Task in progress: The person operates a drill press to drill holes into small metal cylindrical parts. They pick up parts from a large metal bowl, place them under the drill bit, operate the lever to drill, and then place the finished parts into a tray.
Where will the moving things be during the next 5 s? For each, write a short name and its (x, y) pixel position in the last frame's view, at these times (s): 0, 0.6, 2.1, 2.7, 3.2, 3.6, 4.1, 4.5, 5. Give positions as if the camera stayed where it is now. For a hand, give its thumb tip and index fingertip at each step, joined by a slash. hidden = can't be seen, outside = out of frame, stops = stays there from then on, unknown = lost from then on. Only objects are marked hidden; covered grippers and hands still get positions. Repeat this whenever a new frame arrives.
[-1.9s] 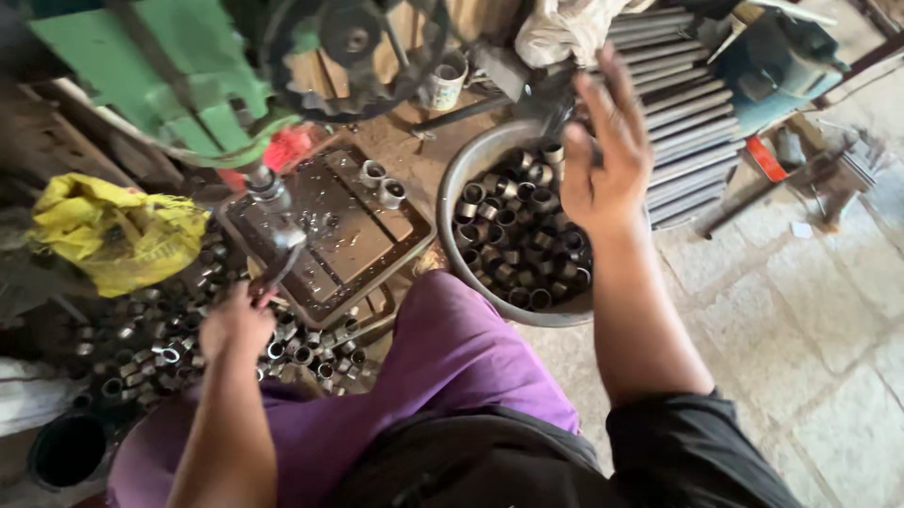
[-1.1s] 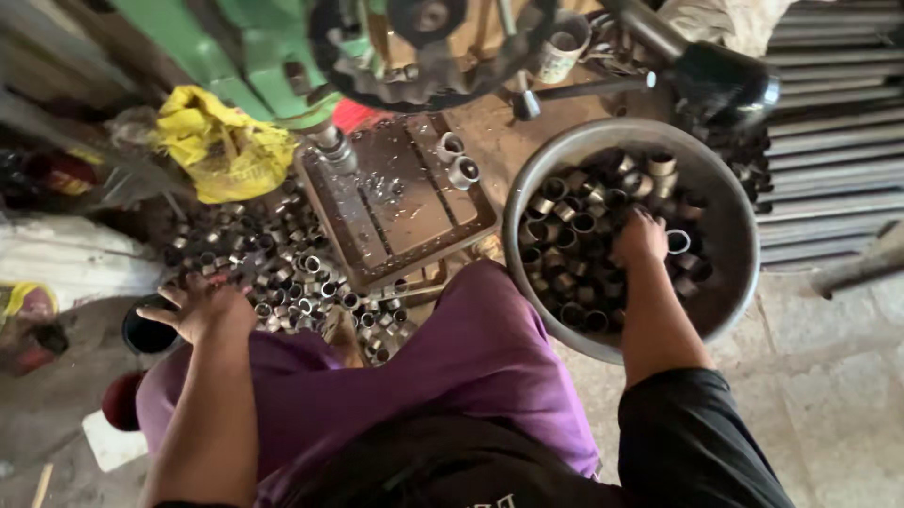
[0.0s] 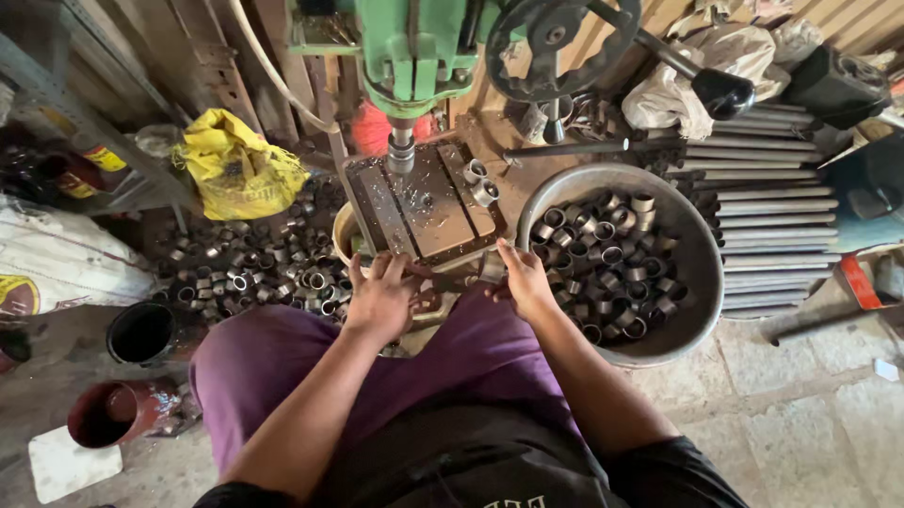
red-handled pliers: (445, 279) (436, 270) (381, 223) stops
drill press feed wheel with levers: (559, 37) (559, 37) (600, 47) (600, 48) (606, 51) (614, 49) (622, 51) (625, 48) (639, 52)
short metal sleeve: (493, 265) (468, 257) (402, 202) stops
left hand: (412, 296)/(419, 284) (407, 292)/(408, 279) (367, 235)/(359, 219) (370, 232)/(357, 221) (369, 234)/(354, 228) stops
right hand: (503, 241)/(490, 252) (497, 230)/(489, 254) (636, 114)/(629, 116) (592, 124)/(599, 149) (586, 123)/(600, 155) (582, 120)/(592, 151) (581, 122)/(586, 149) (580, 119)/(584, 146) (592, 89)/(568, 98)

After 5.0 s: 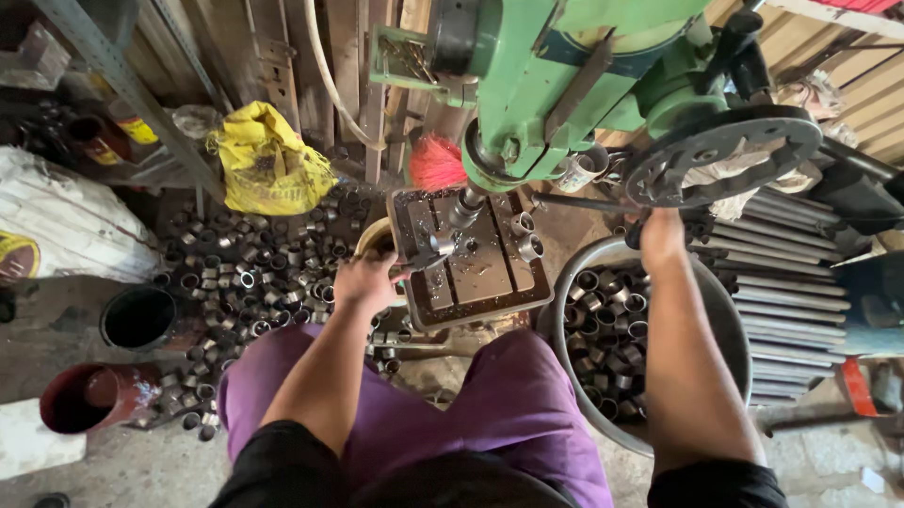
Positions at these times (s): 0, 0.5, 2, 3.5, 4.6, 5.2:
red-handled pliers: (420, 262) (420, 268) (423, 269) (398, 269) (378, 294) (474, 322)
drill press feed wheel with levers: (713, 155) (711, 172) (693, 168) stops
short metal sleeve: (444, 244) (443, 251) (446, 252) (425, 253) hidden hidden
short metal sleeve: hidden hidden hidden hidden (578, 315) (514, 313)
left hand: (409, 275)/(396, 265) (409, 277)/(396, 267) (405, 279)/(397, 266) (368, 297)/(368, 267) (352, 319)/(354, 310) (434, 348)/(454, 339)
right hand: (663, 182)/(635, 184) (793, 67)/(750, 48) (658, 237)/(671, 212) (610, 358)/(610, 346) (584, 321)/(594, 303) (523, 334)/(529, 301)

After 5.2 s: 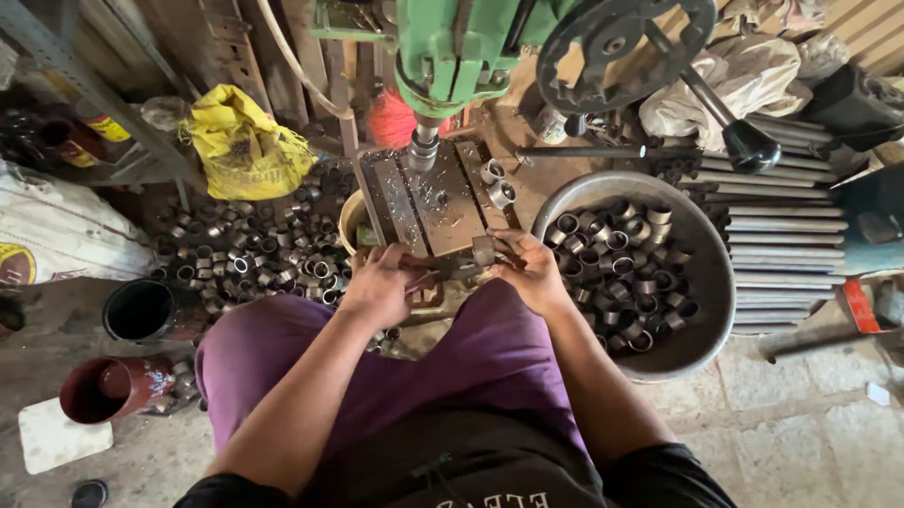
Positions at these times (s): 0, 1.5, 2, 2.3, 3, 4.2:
red-handled pliers: (445, 264) (387, 225) stops
drill press feed wheel with levers: (619, 47) (643, 68) (637, 63) (648, 58) (657, 58) (655, 60)
short metal sleeve: (483, 250) (409, 205) stops
left hand: (409, 294)/(428, 282) (372, 240)/(365, 219) (374, 237)/(366, 216) (377, 237)/(370, 219) (379, 235)/(367, 226) (377, 238)/(365, 229)
right hand: (496, 269)/(498, 236) (646, 154)/(638, 139) (626, 141)/(625, 132) (625, 138)/(629, 129) (622, 140)/(629, 126) (628, 128)/(615, 149)

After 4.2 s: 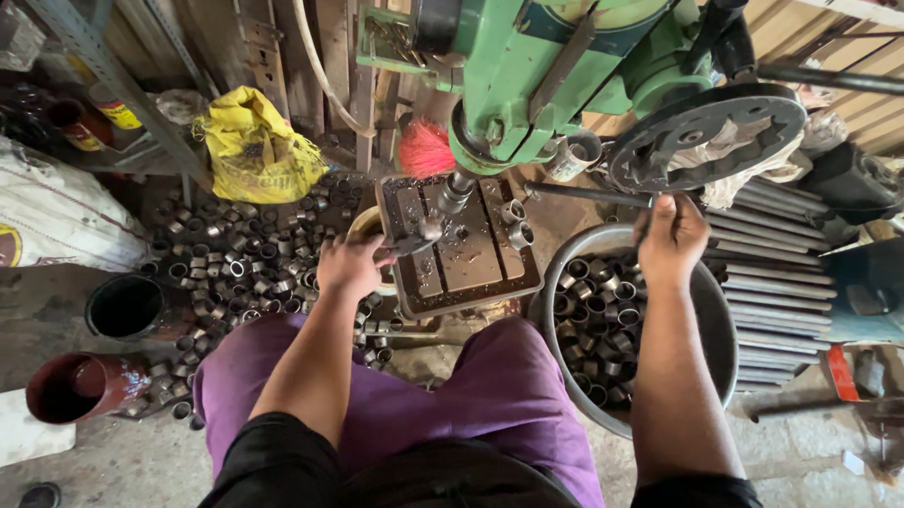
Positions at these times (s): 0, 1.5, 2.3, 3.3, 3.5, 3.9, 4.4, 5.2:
red-handled pliers: (408, 246) (409, 248) (405, 246) (391, 262) (356, 266) (276, 290) (472, 299) (455, 290)
short metal sleeve: (431, 229) (432, 232) (429, 230) (417, 245) (382, 241) hidden hidden hidden
short metal sleeve: hidden hidden hidden hidden hidden (589, 327) (527, 289) (485, 272)
left hand: (392, 261)/(380, 251) (392, 264)/(382, 247) (392, 256)/(379, 237) (356, 294)/(363, 262) (324, 291)/(328, 275) (288, 300)/(270, 274) (413, 305)/(423, 302) (413, 304)/(418, 291)
right hand: (659, 193)/(643, 210) (685, 221)/(687, 187) (756, 281)/(839, 262) (577, 347)/(571, 336) (574, 340)/(577, 336) (592, 327)/(596, 314) (537, 299)/(536, 295) (502, 281)/(495, 264)

